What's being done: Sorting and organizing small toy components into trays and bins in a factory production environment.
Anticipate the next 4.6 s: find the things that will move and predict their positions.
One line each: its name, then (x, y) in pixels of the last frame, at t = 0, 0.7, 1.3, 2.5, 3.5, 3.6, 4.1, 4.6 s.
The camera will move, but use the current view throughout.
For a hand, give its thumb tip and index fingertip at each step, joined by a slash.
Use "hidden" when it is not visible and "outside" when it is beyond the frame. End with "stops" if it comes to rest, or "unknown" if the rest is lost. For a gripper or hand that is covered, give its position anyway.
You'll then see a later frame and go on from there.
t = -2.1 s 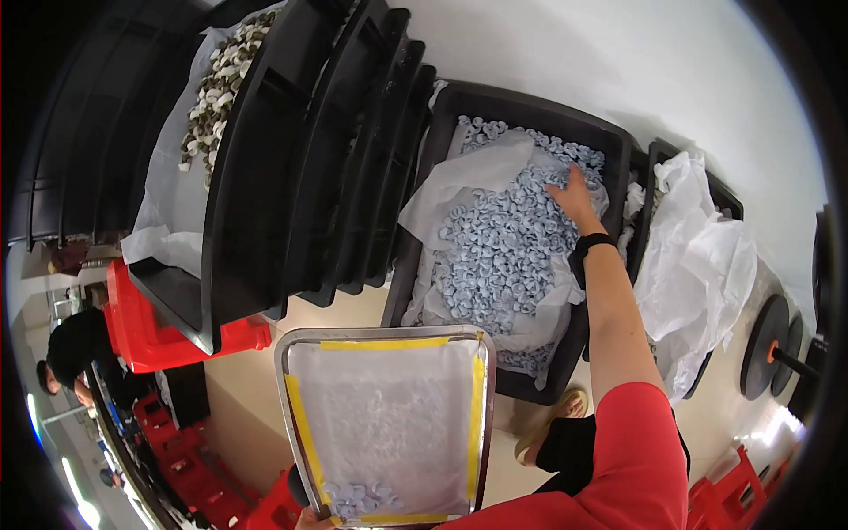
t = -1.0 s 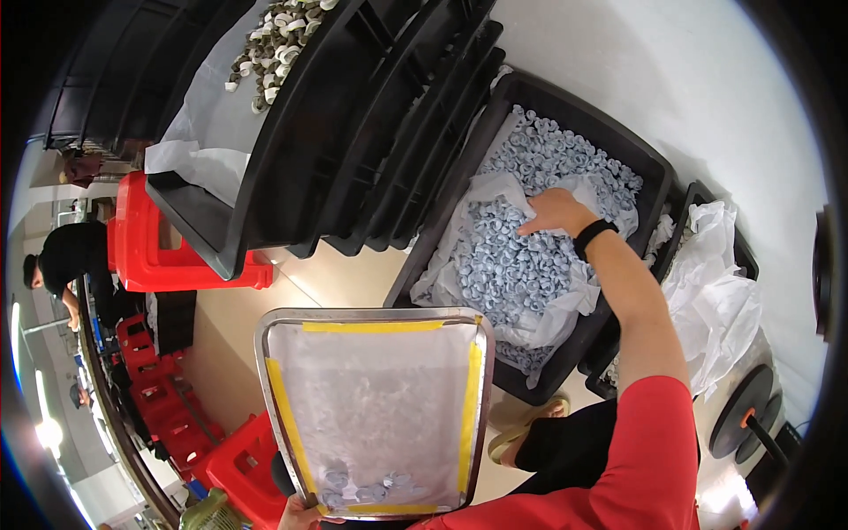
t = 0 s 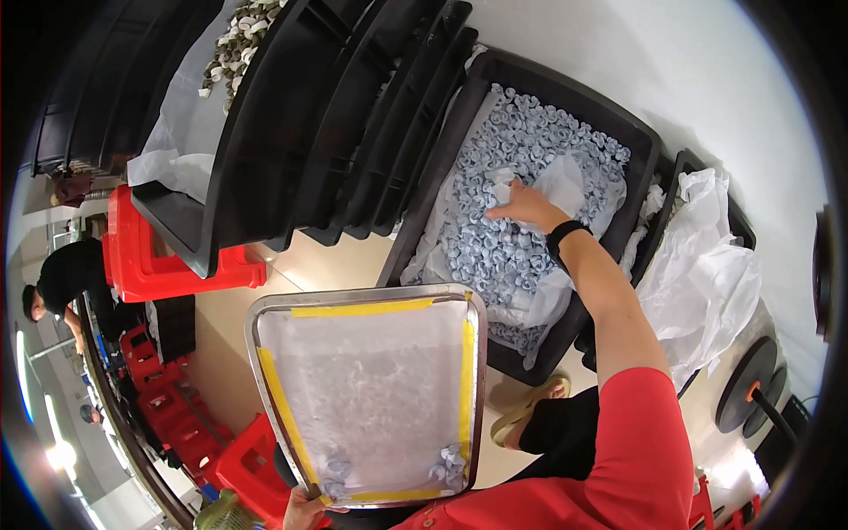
metal tray with yellow tape: (370, 394) (366, 383) (387, 354) (391, 334) (382, 328) (378, 331) (431, 305) (522, 167)
white tissue paper sheet: (541, 232) (555, 267) (570, 220) (669, 235) (678, 269) (677, 265) (699, 275) (699, 275)
crumpled pile of white paper: (698, 272) (698, 272) (698, 272) (698, 272) (702, 287) (698, 288) (709, 287) (709, 287)
left hand: (329, 492)/(330, 494) (325, 484)/(325, 494) (318, 457)/(322, 450) (313, 430)/(317, 421) (306, 430)/(307, 420) (302, 430)/(303, 420) (337, 405)/(348, 382) (391, 276)/(404, 253)
right hand: (494, 219)/(511, 190) (549, 298)/(542, 282) (587, 198)/(571, 196) (657, 277)/(662, 264) (697, 292)/(698, 263) (697, 297)/(696, 276) (573, 271)/(570, 246) (539, 260)/(559, 260)

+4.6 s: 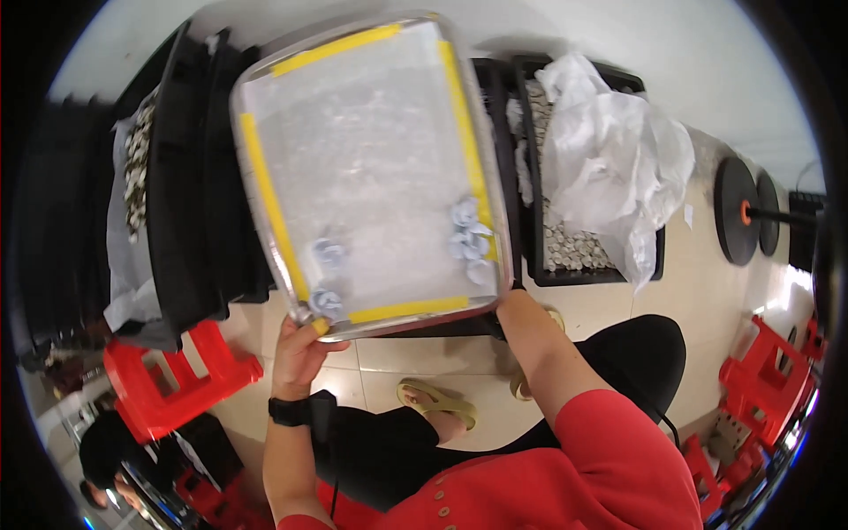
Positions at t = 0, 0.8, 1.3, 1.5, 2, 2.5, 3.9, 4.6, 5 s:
metal tray with yellow tape: (371, 179) (269, 121) (294, 126) (300, 124) (296, 132) (299, 136) (324, 124) (324, 127) (320, 138)
white tissue paper sheet: hidden (467, 254) (450, 257) (443, 256) (422, 269) (420, 264) (580, 163) (634, 152) (595, 174)
left hand: (321, 324)/(323, 301) (206, 286)/(206, 256) (222, 269)/(223, 239) (222, 272)/(221, 241) (225, 283)/(225, 253) (235, 296)/(236, 266) (260, 284)/(261, 254) (265, 279)/(263, 252) (264, 291)/(262, 263)
right hand: (470, 234)/(489, 224) (434, 233)/(449, 231) (437, 216)/(454, 218) (428, 212)/(434, 212) (374, 266)/(386, 245) (432, 262)/(424, 245) (660, 176)/(644, 168) (694, 240)/(686, 228) (648, 255)/(656, 259)

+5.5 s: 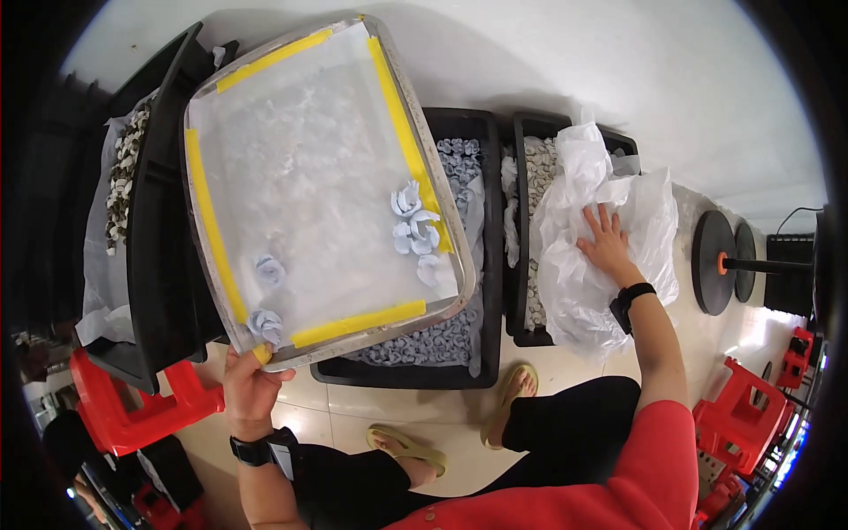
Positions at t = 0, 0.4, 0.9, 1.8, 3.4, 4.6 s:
metal tray with yellow tape: (318, 189) (324, 204) (331, 236) (348, 251) (386, 202) (386, 202)
white tissue paper sheet: (603, 265) (606, 254) (606, 254) (600, 255) (588, 278) (588, 278)
left hand: (261, 349)/(258, 318) (270, 369)/(264, 338) (293, 396)/(289, 367) (306, 400)/(304, 375) (377, 316)/(351, 308) (395, 311)/(381, 318)
right hand: (582, 243)/(587, 209) (527, 198)/(525, 167) (499, 221)/(505, 207) (572, 247)/(577, 199) (423, 293)/(439, 273) (412, 307)/(430, 307)

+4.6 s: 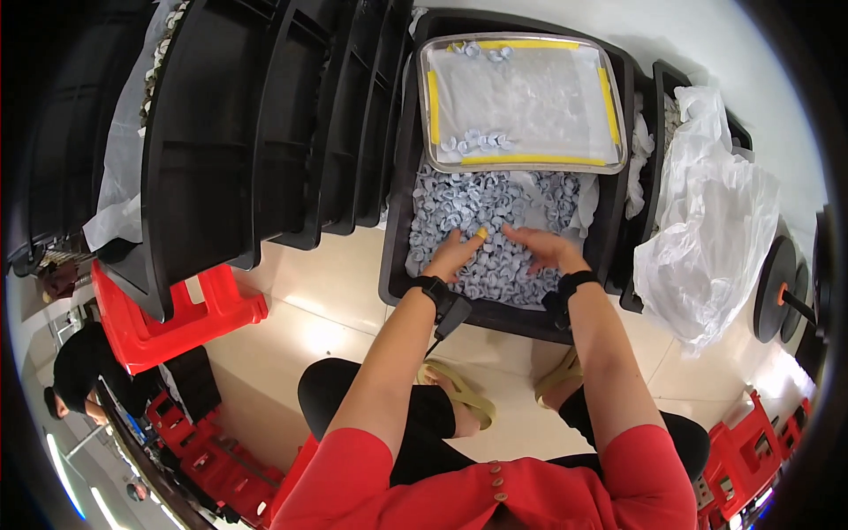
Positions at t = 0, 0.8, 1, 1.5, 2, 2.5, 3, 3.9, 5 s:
handful of light blue toy parts: (496, 262) (531, 171) (513, 112) (509, 111) (509, 111) (509, 111) (509, 111) hidden hidden
handful of light blue toy parts: hidden hidden hidden hidden hidden (501, 274) (506, 271) (524, 110) (524, 110)
left hand: (484, 233)/(462, 238) (520, 140)/(511, 141) (478, 146)/(472, 142) (477, 182)/(451, 168) (489, 240)/(461, 216) (490, 235)/(465, 234) (504, 238)/(498, 247) (483, 173)/(478, 166) (487, 259)/(466, 258)
right hand: (505, 232)/(517, 237) (555, 143)/(534, 146) (558, 120)/(541, 124) (499, 175)/(518, 165) (533, 236)/(551, 227) (536, 253)/(538, 261) (535, 247)/(521, 253) (553, 129)/(565, 142) (542, 256)/(553, 257)

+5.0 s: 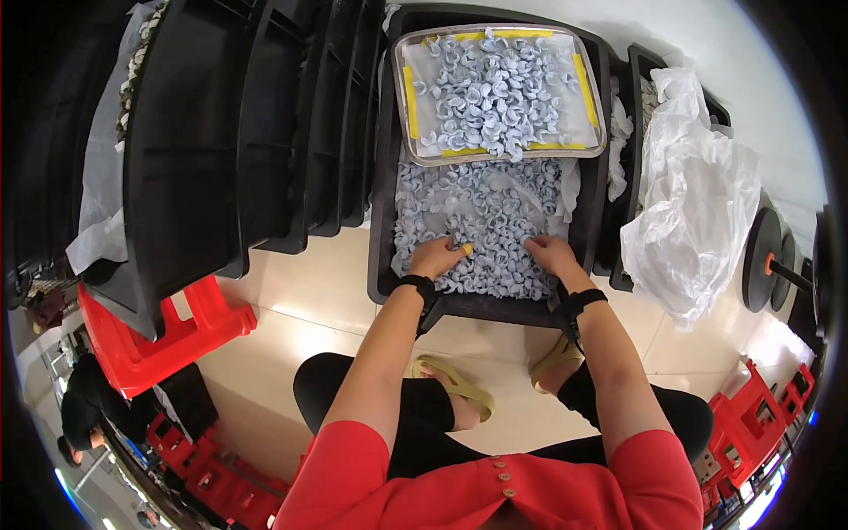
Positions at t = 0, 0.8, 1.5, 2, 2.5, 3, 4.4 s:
handful of light blue toy parts: (494, 262) (494, 267) (528, 215) (510, 99) hidden hidden hidden
handful of light blue toy parts: hidden hidden hidden hidden hidden (486, 263) (495, 105)
left hand: (471, 250)/(450, 250) (475, 238)/(476, 248) (507, 171)/(508, 183) (457, 168)/(449, 151) (473, 238)/(470, 227) (471, 245)/(459, 240) (460, 187)/(453, 181)
right hand: (526, 243)/(536, 242) (509, 243)/(512, 253) (532, 179)/(515, 186) (554, 129)/(547, 128) (486, 243)/(497, 230) (499, 249)/(504, 251) (529, 174)/(537, 165)

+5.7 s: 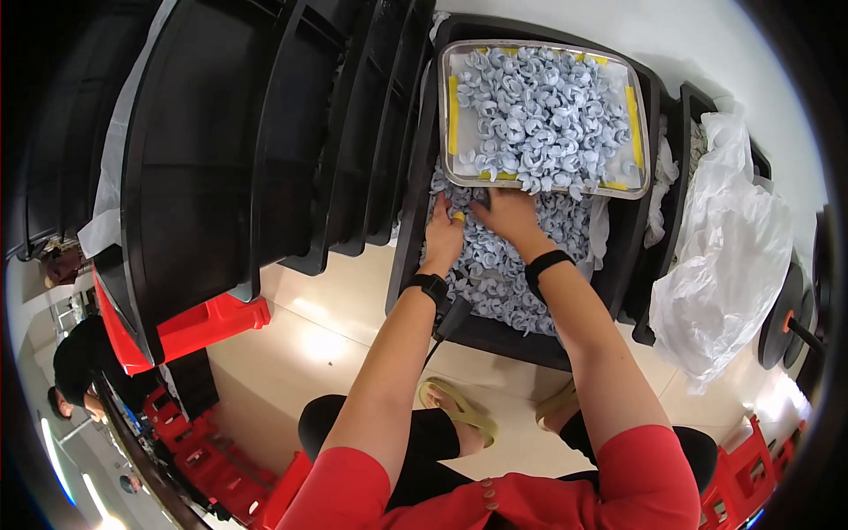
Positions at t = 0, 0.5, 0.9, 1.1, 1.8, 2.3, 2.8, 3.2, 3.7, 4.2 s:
handful of light blue toy parts: hidden hidden hidden hidden (516, 295) (516, 295) (515, 294) (516, 304) (540, 304) (547, 288)
left hand: (456, 212)/(441, 192) (486, 253)/(481, 235) (493, 273)/(483, 252) (497, 280)/(487, 259) (496, 272)/(480, 269) (498, 273)/(482, 264) (497, 269)/(482, 264) (516, 265)/(520, 275) (523, 270)/(529, 281) (530, 242)/(539, 253)
right hand: (481, 210)/(492, 188) (508, 254)/(517, 234) (527, 273)/(539, 260) (517, 285)/(528, 263) (543, 282)/(547, 276) (547, 287)/(547, 278) (539, 281)/(555, 271) (539, 277)/(541, 285) (544, 276)/(536, 274) (553, 252)/(546, 250)

